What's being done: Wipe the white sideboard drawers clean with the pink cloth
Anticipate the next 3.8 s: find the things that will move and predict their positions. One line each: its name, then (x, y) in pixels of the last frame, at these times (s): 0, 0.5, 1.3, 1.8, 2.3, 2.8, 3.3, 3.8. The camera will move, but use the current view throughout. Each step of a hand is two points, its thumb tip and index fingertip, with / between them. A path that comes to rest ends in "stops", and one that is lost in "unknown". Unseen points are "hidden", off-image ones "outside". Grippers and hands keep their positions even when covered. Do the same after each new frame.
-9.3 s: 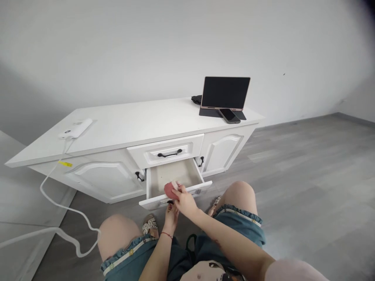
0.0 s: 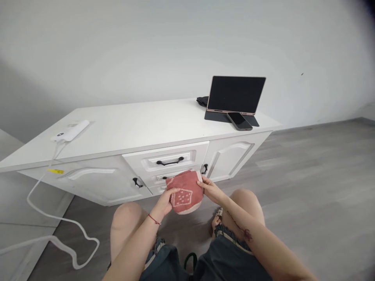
pink patterned cloth: (185, 191) (185, 190) (185, 198) (206, 221) (211, 247) (199, 232) (198, 244) (203, 264)
left hand: (181, 189)/(181, 183) (182, 188)/(182, 183) (179, 187)/(185, 185) (201, 229)/(202, 223) (215, 254)/(203, 252) (195, 222)/(193, 224) (184, 221)/(170, 218) (194, 233)/(182, 225)

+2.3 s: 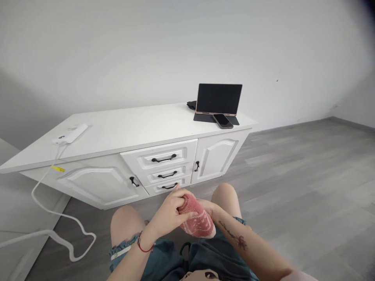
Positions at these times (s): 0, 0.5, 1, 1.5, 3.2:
pink patterned cloth: (197, 218) (187, 208) (187, 218) (192, 234) (232, 193)
left hand: (197, 216)/(188, 217) (183, 198)/(182, 201) (175, 200)/(164, 200) (184, 209)/(174, 205) (164, 159)/(160, 161)
right hand: (184, 211)/(182, 203) (188, 214)/(187, 203) (191, 218)/(191, 217) (194, 210)/(173, 239) (234, 181)/(229, 189)

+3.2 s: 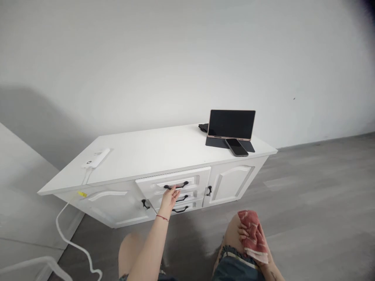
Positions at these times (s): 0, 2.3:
pink patterned cloth: (253, 234) (238, 212)
white drawer with black handle: (175, 183) (178, 229)
left hand: (176, 186)/(173, 188) outside
right hand: (254, 219)/(248, 228) (243, 202)/(228, 210)

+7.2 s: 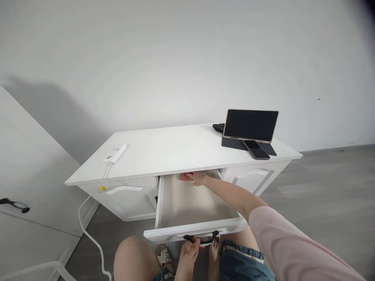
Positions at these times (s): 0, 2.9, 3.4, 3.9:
pink patterned cloth: hidden (212, 213) (212, 208) (212, 200)

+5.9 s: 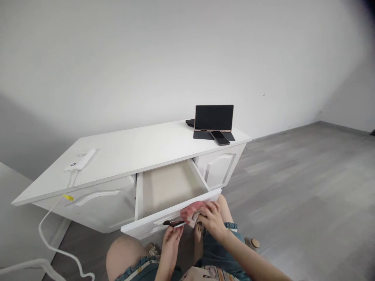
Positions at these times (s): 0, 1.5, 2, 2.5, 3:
pink patterned cloth: (193, 212) (152, 235) (203, 211) (235, 201) (233, 210)
white drawer with black handle: (175, 215) (177, 214) (177, 216) (177, 215) (171, 194)
left hand: (181, 227)/(178, 228) (163, 259)/(160, 258) (178, 224)/(176, 226) (177, 219)/(175, 224) (173, 197)/(170, 200)
right hand: (195, 218)/(192, 219) (152, 230)/(151, 228) (208, 211)/(206, 205) (237, 198)/(237, 196) (231, 207)/(229, 204)

